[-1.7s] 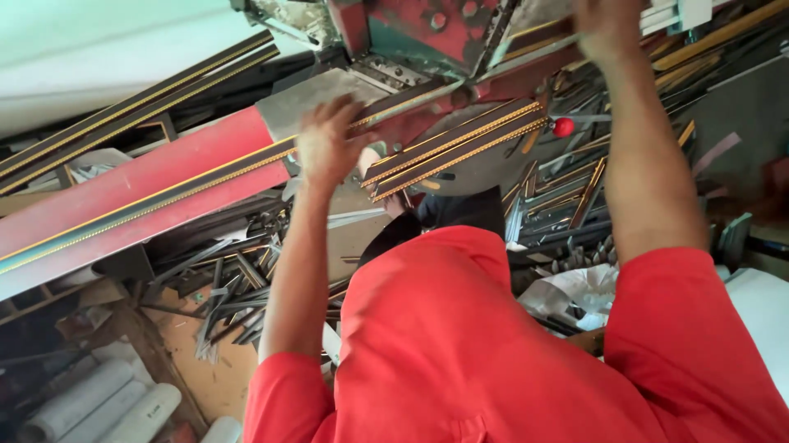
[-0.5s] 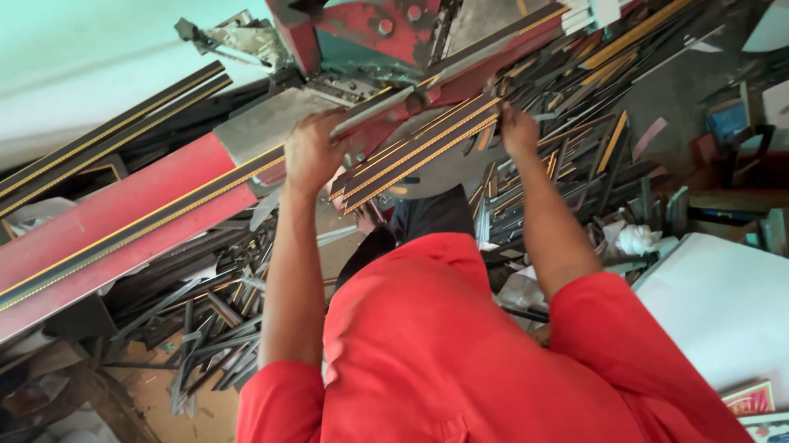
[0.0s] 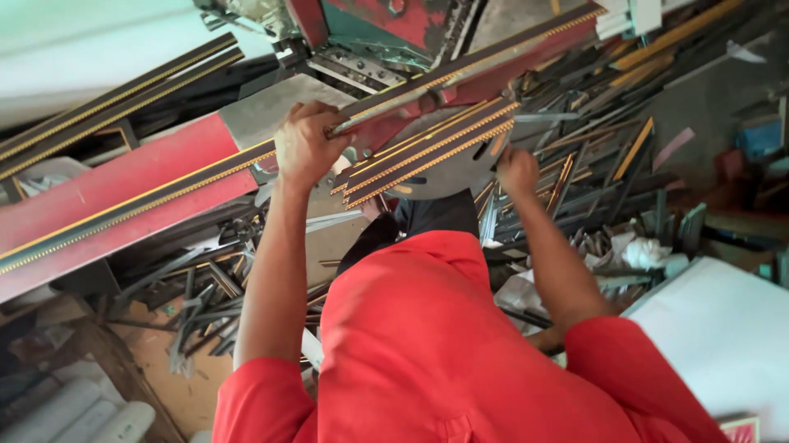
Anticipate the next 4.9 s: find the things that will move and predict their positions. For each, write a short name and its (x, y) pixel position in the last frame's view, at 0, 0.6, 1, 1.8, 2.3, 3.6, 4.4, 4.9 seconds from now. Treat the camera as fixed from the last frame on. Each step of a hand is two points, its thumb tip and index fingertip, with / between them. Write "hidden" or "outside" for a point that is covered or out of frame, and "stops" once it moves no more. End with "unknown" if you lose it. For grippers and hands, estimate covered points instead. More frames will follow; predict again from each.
long black and gold moulding strip: (216, 172) (198, 183) (191, 188) (191, 182) (212, 167) (294, 137) (309, 129) (306, 127)
short black and gold moulding piece: hidden hidden hidden (517, 55) (537, 111) (443, 164) stops
lever with red ball knob: (517, 165) (514, 169) (519, 160) (528, 132) (528, 132) (528, 132) (529, 154) (535, 141)
left hand: (351, 138)/(345, 119) (348, 145)/(339, 130) (343, 146)/(337, 131) (342, 145)/(335, 131) (319, 143)/(304, 118) (344, 135)/(337, 118) (370, 124)/(369, 106) (372, 127)/(368, 108)
right hand: (503, 145)/(505, 160) (504, 141)/(504, 150) (511, 134)/(510, 147) (564, 26)/(573, 10) (584, 68)/(573, 67) (562, 105)/(565, 99) (517, 134)/(515, 146) (525, 122)/(516, 138)

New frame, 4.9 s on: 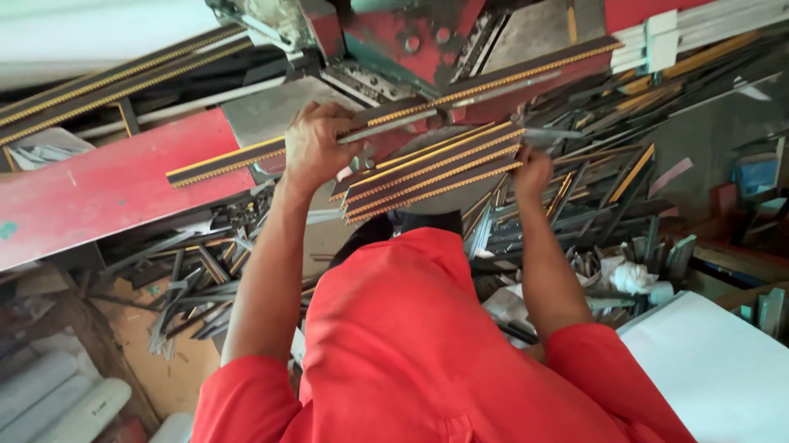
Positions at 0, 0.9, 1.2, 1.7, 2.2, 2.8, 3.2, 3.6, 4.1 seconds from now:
long black and gold moulding strip: (296, 141) (294, 147) (298, 154) (279, 158) (250, 193) (304, 178) (715, 240) hidden hidden
bunch of short black and gold moulding pieces: (429, 161) (429, 161) (429, 161) (429, 161) (429, 161) (429, 161) (454, 171) (465, 186) (469, 206)
short black and gold moulding piece: (434, 187) (434, 187) (434, 187) (434, 187) (434, 187) (434, 187) (473, 181) (483, 194) hidden
short black and gold moulding piece: hidden (529, 66) (525, 77) (473, 177) (458, 205) (464, 187) (476, 188) (487, 200) hidden
lever with red ball knob: (533, 166) (542, 137) (543, 163) stops
left hand: (364, 145)/(361, 126) (361, 144)/(361, 128) (368, 149)/(362, 118) (374, 144)/(340, 126) (348, 181)/(302, 136) (417, 216)/(414, 214) (434, 224)/(425, 172) (439, 231)/(436, 171) (447, 218)/(451, 191)
right hand: (525, 144)/(515, 159) (540, 113)/(536, 120) (567, 35)/(580, 24) (491, 146)/(501, 153) (446, 199)/(465, 172) (458, 248)/(450, 232) (691, 274)/(667, 273) (609, 234)/(600, 235) (476, 225)/(455, 217)

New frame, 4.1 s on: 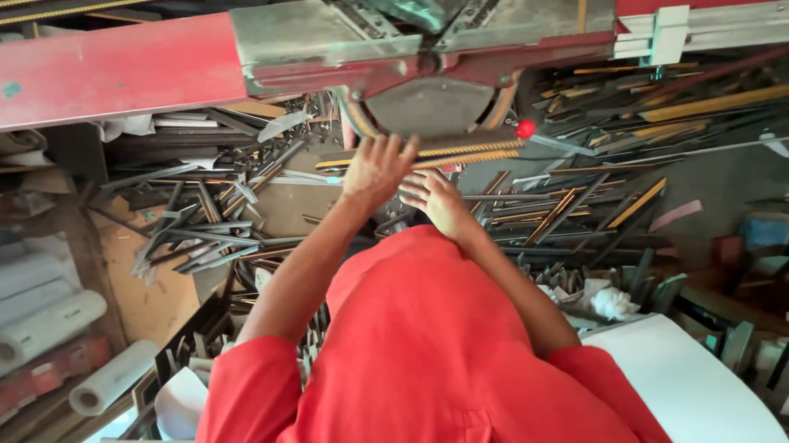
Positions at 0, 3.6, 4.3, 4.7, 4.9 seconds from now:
bunch of short black and gold moulding pieces: (425, 153) outside outside hidden hidden
long black and gold moulding strip: outside outside outside (106, 94) (113, 93)
long black and gold moulding strip: outside outside outside (112, 80) (110, 82)
left hand: (400, 160)/(408, 131) outside (118, 106)/(105, 86) (197, 83)/(173, 30) (178, 83)/(170, 47)

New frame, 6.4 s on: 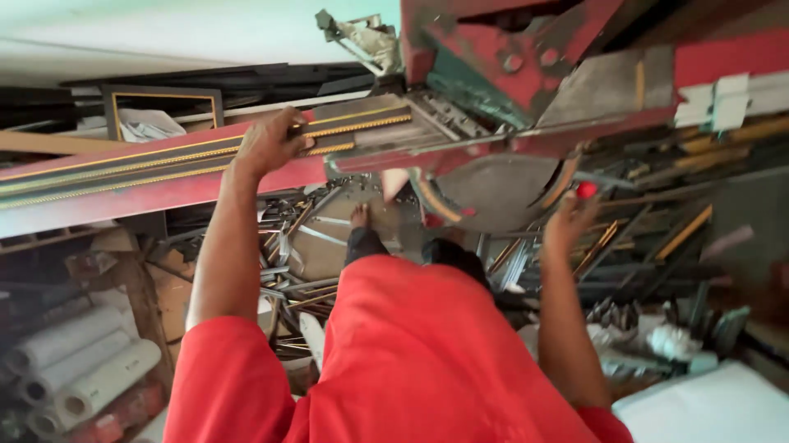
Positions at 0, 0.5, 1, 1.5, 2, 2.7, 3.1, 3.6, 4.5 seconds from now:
long black and gold moulding strip: (179, 175) (165, 215) (172, 179) (263, 148) (277, 133) (275, 133) (271, 128) (292, 113) (302, 121)
long black and gold moulding strip: (203, 151) (224, 159) (255, 144) stops
lever with red ball knob: (586, 191) (562, 181) (560, 182) (557, 177) (548, 173) (549, 173) (555, 158) (560, 152) (582, 147)
left hand: (311, 132)/(300, 110) (307, 156)/(294, 145) (277, 169)/(269, 156) (382, 155)/(383, 138) (384, 139)/(387, 126) (378, 141)/(388, 126) (373, 140)/(377, 123) (403, 128)/(410, 103) (411, 119)/(409, 100)
right hand: (575, 184)/(599, 183) (555, 145)/(548, 146) (575, 170)/(566, 167) (572, 160)/(564, 158) (561, 152)/(554, 148) (565, 154)/(565, 151) (569, 146)/(563, 144) (569, 141)/(567, 144) (573, 121)/(590, 139)

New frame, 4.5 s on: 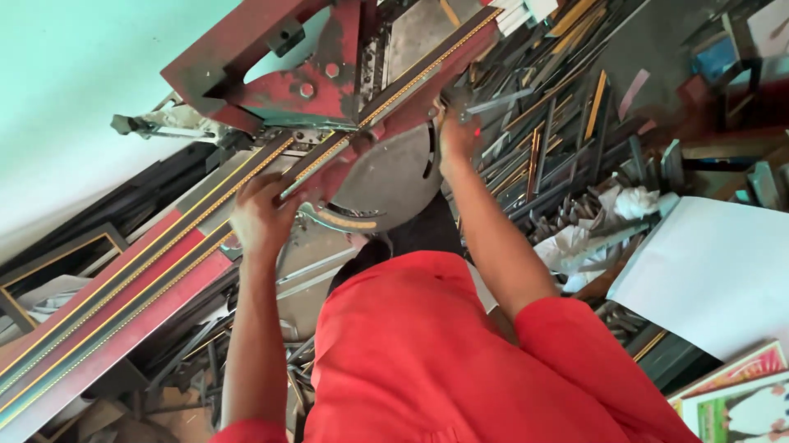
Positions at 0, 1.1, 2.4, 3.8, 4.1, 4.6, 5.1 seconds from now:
long black and gold moulding strip: (185, 268) (176, 269) (152, 285) (166, 284) (161, 288) (166, 292) (166, 294)
short black and gold moulding piece: hidden hidden (415, 73) (346, 209) stops
lever with red ball knob: (473, 130) (473, 170) (456, 145) (456, 145) (469, 167) (465, 189) (463, 174)
left hand: (300, 197)/(288, 182) (307, 196)/(298, 186) (306, 186)/(293, 174) (288, 207)/(280, 193) (298, 213)/(284, 200) (295, 218)/(282, 209) (292, 218)/(280, 208)
right hand: (455, 110)/(480, 114) (460, 151)/(463, 163) (430, 25)/(439, 20) (401, 159)/(411, 157) (458, 152)/(465, 155) (445, 165)/(454, 180) (448, 149)/(452, 158)

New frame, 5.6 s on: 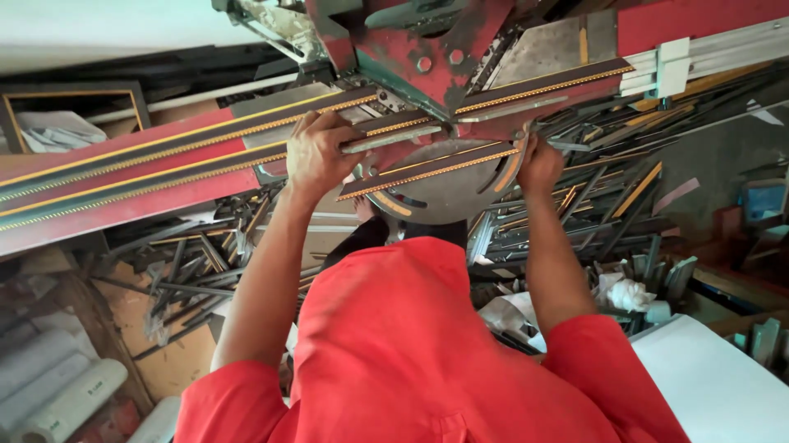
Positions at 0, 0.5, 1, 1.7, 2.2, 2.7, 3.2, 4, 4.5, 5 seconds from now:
long black and gold moulding strip: (216, 167) (215, 171) (229, 147) (265, 138) (271, 139) (257, 151) (261, 148) (261, 144) (252, 155) (234, 157)
short black and gold moulding piece: (542, 86) (539, 91) (549, 123) (451, 160) (467, 163) stops
short black and gold moulding piece: hidden hidden hidden hidden hidden hidden hidden (565, 83) (557, 76) (491, 137)
lever with red ball knob: (542, 161) (549, 156) (549, 156) (549, 156) (544, 175) (542, 188) (540, 191) (565, 160) (563, 140) (563, 140)
left hand: (363, 150)/(360, 135) (373, 152)/(368, 136) (328, 146)/(314, 126) (311, 146)/(302, 130) (389, 127)/(384, 111) (403, 130)/(396, 117) (400, 133)/(394, 121) (400, 134)/(397, 124) (406, 132)/(400, 120) (404, 121)/(399, 105)
right hand: (529, 134)/(525, 141) (585, 80)/(593, 80) (569, 100)/(569, 105) (445, 139)/(472, 116) (521, 125)/(536, 113) (535, 158)/(532, 178) (533, 163)/(527, 180) (553, 137)/(549, 152) (593, 35)/(602, 32) (523, 104)/(529, 105)

